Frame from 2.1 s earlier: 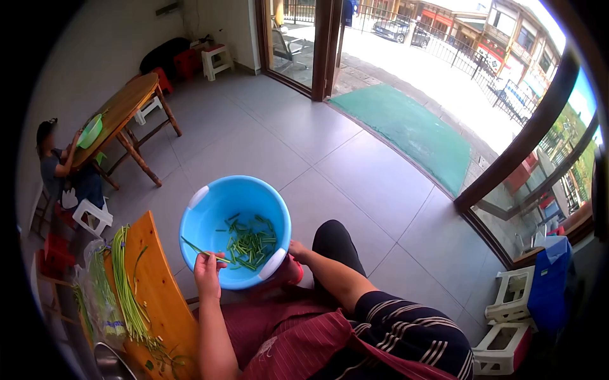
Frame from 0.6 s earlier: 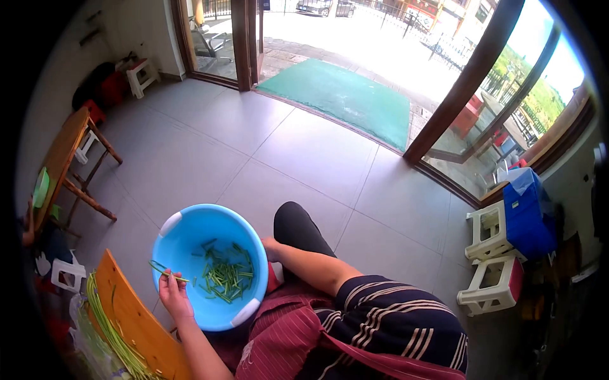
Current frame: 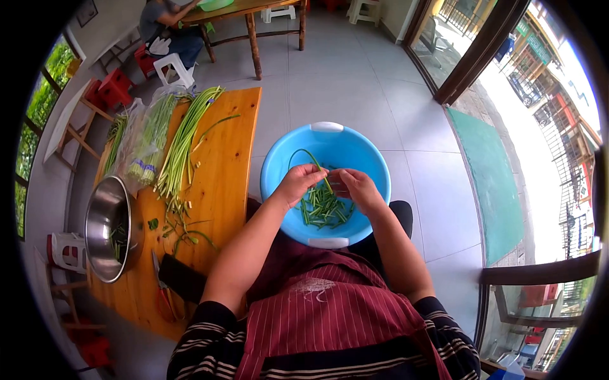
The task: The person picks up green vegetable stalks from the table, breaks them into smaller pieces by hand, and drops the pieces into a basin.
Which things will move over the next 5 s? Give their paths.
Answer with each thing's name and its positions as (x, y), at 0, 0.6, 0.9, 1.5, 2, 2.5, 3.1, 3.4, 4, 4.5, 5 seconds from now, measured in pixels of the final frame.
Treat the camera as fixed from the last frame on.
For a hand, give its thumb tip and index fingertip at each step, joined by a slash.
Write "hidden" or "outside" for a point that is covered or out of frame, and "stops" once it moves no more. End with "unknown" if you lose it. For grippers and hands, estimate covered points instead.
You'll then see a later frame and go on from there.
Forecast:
green garlic scape: (312, 158) (304, 151) (293, 153) (283, 147) (283, 147) (306, 146) (301, 182) (309, 155) (310, 153) (321, 152) (300, 151)
left hand: (321, 172)/(325, 174) (306, 153)/(313, 153) (324, 170)/(326, 166) (316, 162)/(317, 160) (289, 151)/(294, 153) (314, 162)/(319, 166) (332, 174)/(331, 174) (313, 163)/(316, 164) (317, 166)/(324, 168) (330, 174)/(331, 173) (298, 150)/(305, 153)
right hand: (344, 171)/(337, 171) (324, 180)/(319, 187) (326, 182)/(323, 189) (331, 186)/(327, 193) (334, 202)/(329, 207) (323, 177)/(316, 183) (326, 176)/(322, 181) (328, 192)/(324, 193) (327, 170)/(319, 174) (323, 177)/(319, 182) (330, 183)/(324, 185)

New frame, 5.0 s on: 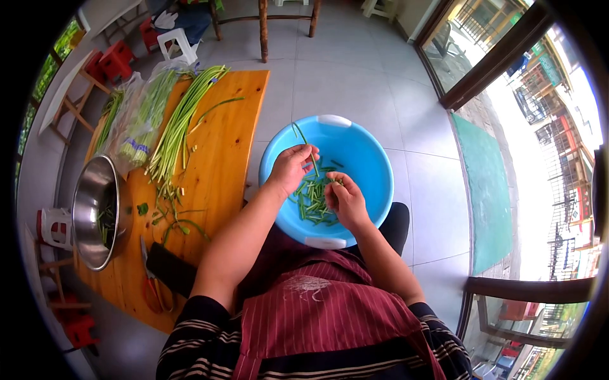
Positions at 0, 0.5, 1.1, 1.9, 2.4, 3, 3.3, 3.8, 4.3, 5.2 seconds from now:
green garlic scape: (306, 144) (315, 150) (310, 154) (320, 151) (327, 165) (326, 160) (324, 165) (335, 172) (327, 162) (334, 168)
left hand: (305, 143)/(311, 147) (321, 157)/(327, 158) (311, 149)/(316, 153) (327, 163)/(331, 162) (324, 161)/(331, 166) (326, 162)/(333, 164) (319, 155)/(326, 155) (341, 179)/(340, 180) (335, 170)/(340, 170) (337, 169)/(337, 170)
right hand: (335, 182)/(329, 183) (327, 178)/(325, 183) (329, 195)/(326, 198) (329, 180)/(323, 186) (333, 187)/(329, 191) (343, 170)/(332, 171) (334, 178)/(325, 182) (335, 176)/(329, 182) (345, 171)/(335, 172) (336, 175)/(329, 182)

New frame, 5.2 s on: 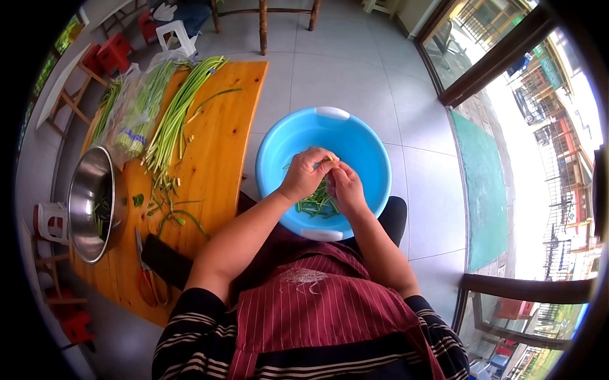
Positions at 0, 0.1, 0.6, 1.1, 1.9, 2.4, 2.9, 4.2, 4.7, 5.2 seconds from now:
green garlic scape: hidden hidden hidden hidden (179, 127) (175, 157) (288, 112) (258, 123) (267, 120) (282, 124)
left hand: (335, 160)/(334, 161) (327, 153)/(330, 159) (324, 165)/(317, 153) (328, 171)/(324, 168) (319, 164)/(319, 163) (326, 162)/(326, 163) (323, 167)/(337, 157) (316, 143)/(315, 145) (317, 145)/(319, 147) (314, 141)/(317, 143)
right hand: (333, 167)/(327, 174) (333, 171)/(327, 177) (339, 168)/(338, 157) (193, 149)/(189, 145) (182, 149)/(190, 135) (188, 184)/(186, 181) (334, 179)/(327, 183) (229, 194)/(217, 175) (350, 148)/(342, 148) (335, 174)/(329, 180)

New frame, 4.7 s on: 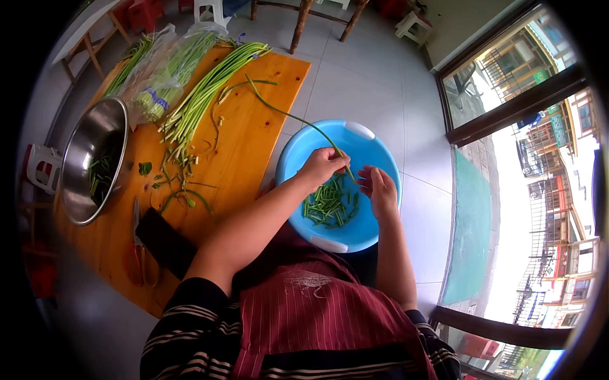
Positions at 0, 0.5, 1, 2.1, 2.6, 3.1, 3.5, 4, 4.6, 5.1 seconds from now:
green garlic scape: (304, 122) (319, 129) (320, 146) (324, 128) (341, 139) (379, 181) (326, 134) (338, 137) (332, 138) (353, 136)
left hand: (347, 159)/(348, 160) (346, 154)/(347, 156) (352, 158)/(351, 162) (341, 153)/(344, 158) (350, 165)/(351, 172) (356, 172)/(356, 173) (332, 140)/(337, 147) (346, 158)/(349, 160) (338, 154)/(342, 159) (351, 166)/(354, 172)
right hand: (377, 168)/(367, 167) (356, 189)/(349, 193) (352, 184)/(346, 187) (348, 186)/(342, 192) (358, 176)/(347, 175) (345, 183)/(341, 188) (347, 192)/(340, 194) (344, 185)/(339, 189) (343, 195)/(338, 200) (352, 180)/(345, 183)

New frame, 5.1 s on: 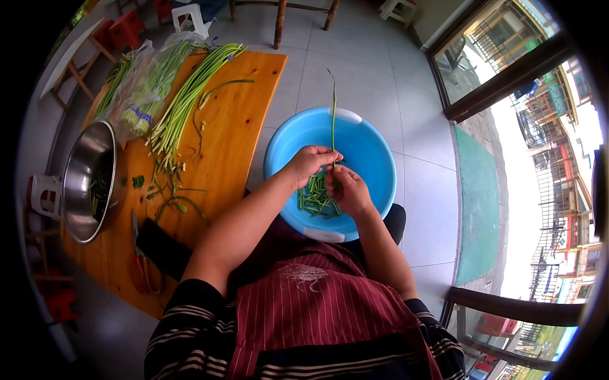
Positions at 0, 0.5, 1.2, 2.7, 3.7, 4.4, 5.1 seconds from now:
green garlic scape: (334, 122) (350, 158) (333, 131) (331, 146) (335, 153) (333, 148) (190, 168)
left hand: (336, 153)/(340, 158) (345, 160)/(347, 158) (336, 154)/(339, 155) (331, 142)/(335, 143) (336, 157)/(334, 160) (337, 158)/(336, 164) (336, 180)/(329, 177)
right hand: (338, 167)/(332, 171) (337, 169)/(332, 174) (340, 166)/(327, 168) (337, 169)/(330, 174) (334, 170)/(336, 170) (344, 171)/(344, 163) (197, 163)/(198, 154)

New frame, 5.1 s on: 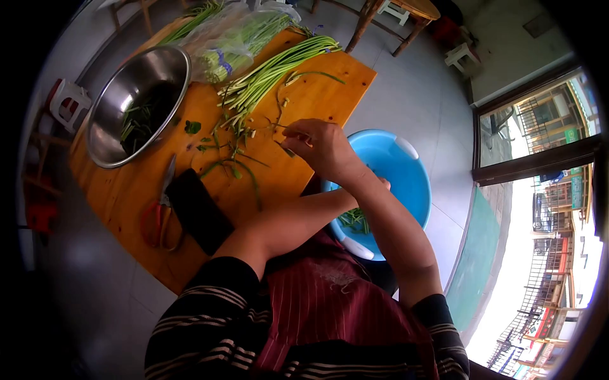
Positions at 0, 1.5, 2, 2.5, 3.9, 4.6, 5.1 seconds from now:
green garlic scape: hidden (368, 125) (380, 137) (357, 117) (381, 123) (380, 117) (387, 121)
left hand: (386, 203)/(381, 197) (405, 170)/(412, 168) (400, 189)/(401, 191) (385, 146)/(387, 153) (400, 169)/(398, 171) (391, 157)/(390, 164) (397, 171)/(396, 174)
right hand: (292, 138)/(294, 129) (414, 183)/(414, 180) (399, 203)/(392, 203) (394, 194)/(388, 194) (391, 198)/(383, 202) (399, 200)/(393, 197) (391, 195)/(384, 197)

